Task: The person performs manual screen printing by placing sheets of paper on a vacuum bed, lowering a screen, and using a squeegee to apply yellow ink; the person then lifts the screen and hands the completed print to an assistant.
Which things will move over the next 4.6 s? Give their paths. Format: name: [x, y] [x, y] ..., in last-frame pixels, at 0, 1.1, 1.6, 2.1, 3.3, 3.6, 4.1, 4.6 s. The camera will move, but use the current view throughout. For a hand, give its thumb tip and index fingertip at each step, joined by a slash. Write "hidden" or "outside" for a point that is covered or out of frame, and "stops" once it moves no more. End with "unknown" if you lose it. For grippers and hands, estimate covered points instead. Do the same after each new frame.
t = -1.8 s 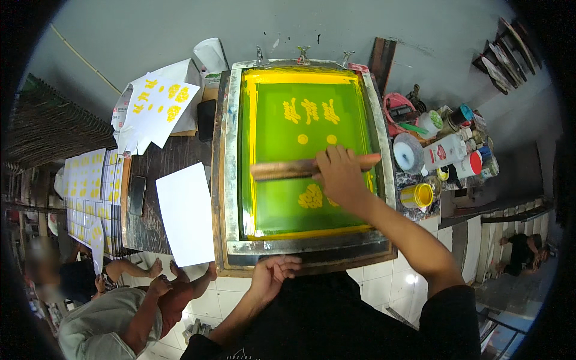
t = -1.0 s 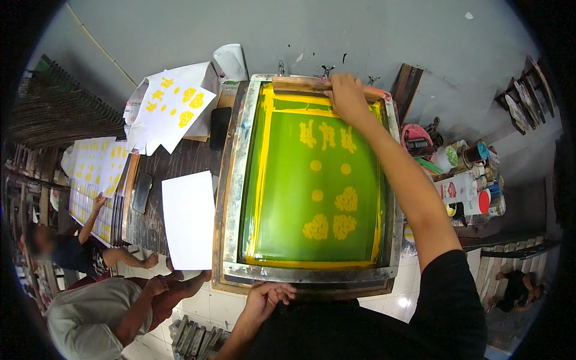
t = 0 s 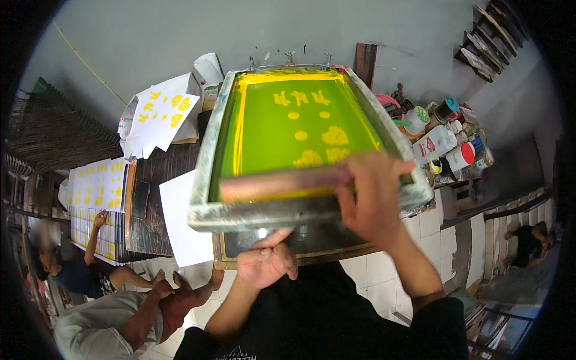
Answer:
wooden squeegee: [315, 179] hidden hidden hidden outside [318, 144] [307, 197] [296, 95]
green mesh printing screen with metal frame: [301, 135] hidden hidden [307, 15] [290, 49] [301, 144] [299, 149] [299, 149]
white sheet with yellow print: hidden [158, 236] [140, 251] [97, 246] stops
white paper sheet: [184, 219] [184, 219] [184, 219] [243, 208] [305, 148] stops
left hand: [262, 250]/[289, 229] [174, 252]/[158, 240] [214, 241]/[213, 232] [287, 230]/[284, 212] [316, 96]/[311, 81] [279, 235]/[288, 234] [279, 247]/[290, 245] [275, 259]/[289, 258]

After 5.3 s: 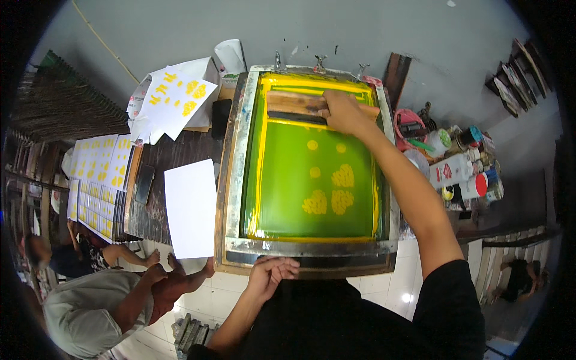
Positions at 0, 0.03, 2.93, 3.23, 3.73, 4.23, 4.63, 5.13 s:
wooden squeegee: [322, 107] [323, 114] hidden hidden hidden outside [333, 183] [319, 210]
green mesh printing screen with metal frame: [317, 155] [317, 155] [340, 14] [354, 22] [340, 22] [337, 36] [319, 158] [315, 158]
white paper sheet: [191, 209] [191, 209] [236, 207] [252, 211] [310, 166] [318, 162] [193, 220] [193, 220]
left hand: [280, 259]/[291, 262] [280, 258]/[291, 261] [280, 258]/[283, 246] [283, 193]/[270, 170] [350, 143]/[343, 121] [359, 113]/[345, 92] [282, 255]/[289, 250] [274, 257]/[286, 257]
right hand: [322, 114]/[327, 103] [322, 121]/[327, 110] outside outside outside outside [339, 201]/[349, 174] [318, 217]/[324, 203]

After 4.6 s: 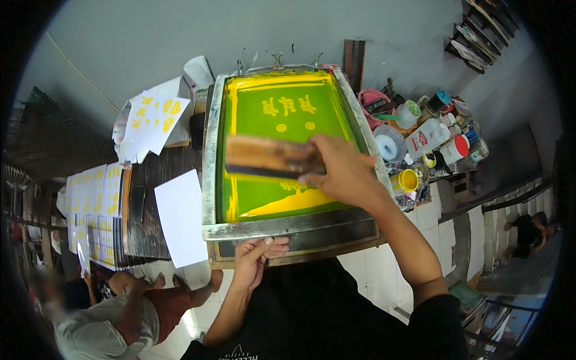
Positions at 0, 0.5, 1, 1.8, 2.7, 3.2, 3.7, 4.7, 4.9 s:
wooden squeegee: [300, 160] [298, 193] [284, 94] [286, 111] outside hidden hidden hidden hidden
green mesh printing screen with metal frame: [290, 147] [287, 149] [287, 149] [287, 149] [281, 38] [282, 20] [281, 23] [283, 19] [284, 17]
white paper sheet: [182, 219] [182, 219] [182, 219] [182, 219] [182, 219] [179, 226] [169, 240] [89, 229] [89, 229]
white paper sheet: [182, 219] [182, 219] [182, 219] [182, 219] [182, 219] [182, 219] [182, 219] [272, 176] [284, 162]
left hand: [268, 240]/[275, 236] [266, 249]/[278, 247] [266, 263]/[280, 262] [265, 251]/[277, 254] [254, 186]/[216, 158] [148, 251]/[148, 251] [219, 268]/[214, 247] [304, 142]/[297, 121] [318, 129]/[309, 110]
right hand: [309, 176]/[313, 149] [298, 201]/[300, 185] [285, 105]/[286, 89] [286, 115]/[291, 105] outside outside outside outside outside

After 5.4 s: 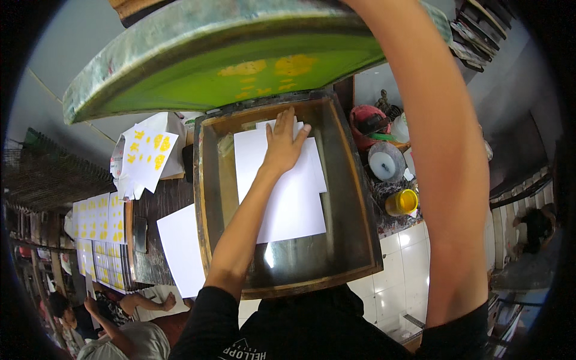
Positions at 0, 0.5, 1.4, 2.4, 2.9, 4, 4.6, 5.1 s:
wooden squeegee: [140, 8] [279, 223] [269, 125] [280, 182] [252, 193] hidden hidden hidden
green mesh printing screen with metal frame: [256, 61] [274, 185] [277, 180] [277, 180] [258, 177] [265, 51] [246, 57] [237, 61]
white paper sheet: [279, 184] hidden hidden hidden hidden [167, 265] [97, 292] [97, 292]
white paper sheet: [183, 249] [183, 249] [183, 249] [183, 249] [183, 249] [183, 249] [210, 258] [269, 198]
left hand: [306, 127]/[291, 109] [262, 278]/[272, 278] [267, 287]/[282, 288] [264, 281]/[277, 280] [242, 275]/[261, 272] [218, 284]/[208, 262] [257, 293]/[252, 270] [296, 176]/[283, 151]
right hand: outside [284, 240]/[289, 214] [271, 135]/[270, 118] [283, 187]/[283, 175] [294, 195]/[291, 174] outside outside outside

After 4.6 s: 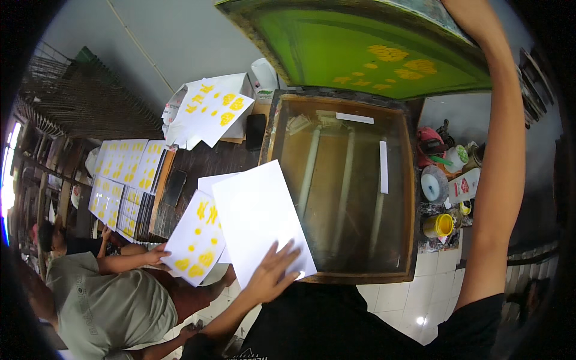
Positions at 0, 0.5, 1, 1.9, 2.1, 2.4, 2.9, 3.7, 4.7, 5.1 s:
wooden squeegee: hidden hidden hidden [343, 229] [347, 201] [350, 136] [350, 96] [350, 227] hidden hidden
green mesh printing screen with metal frame: [369, 49] [358, 50] [371, 51] [344, 172] [344, 172] [344, 172] [344, 172] [344, 172] [366, 54] [379, 57]
white paper sheet: [261, 225] [330, 185] [346, 173] hidden hidden hidden hidden hidden [266, 209] [190, 234]
left hand: [298, 273]/[300, 249] [362, 172]/[355, 146] [385, 150]/[374, 123] [308, 261]/[318, 258] [305, 264]/[319, 267] [302, 272]/[318, 276] [304, 270]/[317, 273] [304, 263]/[317, 258] [218, 228]/[218, 230] [220, 245]/[207, 222]
right hand: outside outside outside [341, 240]/[348, 222] [346, 210]/[352, 196] [349, 145]/[354, 130] [351, 101]/[354, 90] [352, 233]/[357, 223] outside outside

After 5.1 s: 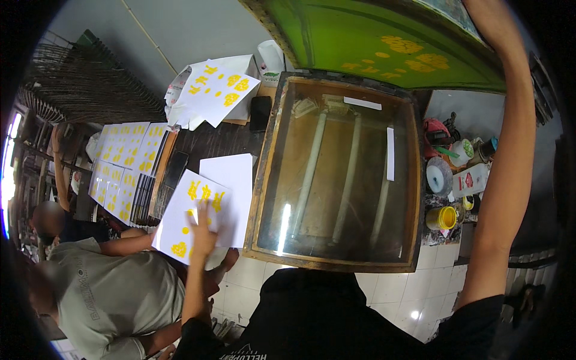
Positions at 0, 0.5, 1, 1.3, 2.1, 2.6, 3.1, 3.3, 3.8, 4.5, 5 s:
wooden squeegee: hidden hidden hidden hidden [424, 15] [348, 209] [355, 160] [359, 118] [359, 81] [352, 113] [361, 218]
green mesh printing screen with metal frame: [392, 43] [404, 46] [384, 39] [377, 36] [381, 55] [353, 159] [351, 154] [351, 154] [351, 154] [351, 154] [359, 156]
white paper sheet: [190, 216] [117, 180] [117, 180] [117, 180] [117, 180] [117, 180] [117, 180] [117, 180] [117, 180] hidden hidden
white paper sheet: [230, 191] [253, 188] [291, 210] [338, 170] [357, 160] stops
left hand: [221, 228]/[208, 204] [260, 239]/[269, 231] [323, 192]/[316, 164] [375, 156]/[369, 130] [395, 120]/[385, 99] [313, 246]/[321, 245] [304, 252]/[320, 253] [303, 259]/[318, 263] [308, 258]/[319, 258] [308, 252]/[318, 252] [307, 250]/[322, 241]
right hand: outside outside outside outside [461, 42]/[451, 33] [348, 223]/[356, 200] [355, 169]/[360, 155] [358, 127]/[363, 112] [359, 87]/[360, 77] [353, 119]/[357, 109] [362, 225]/[370, 212]

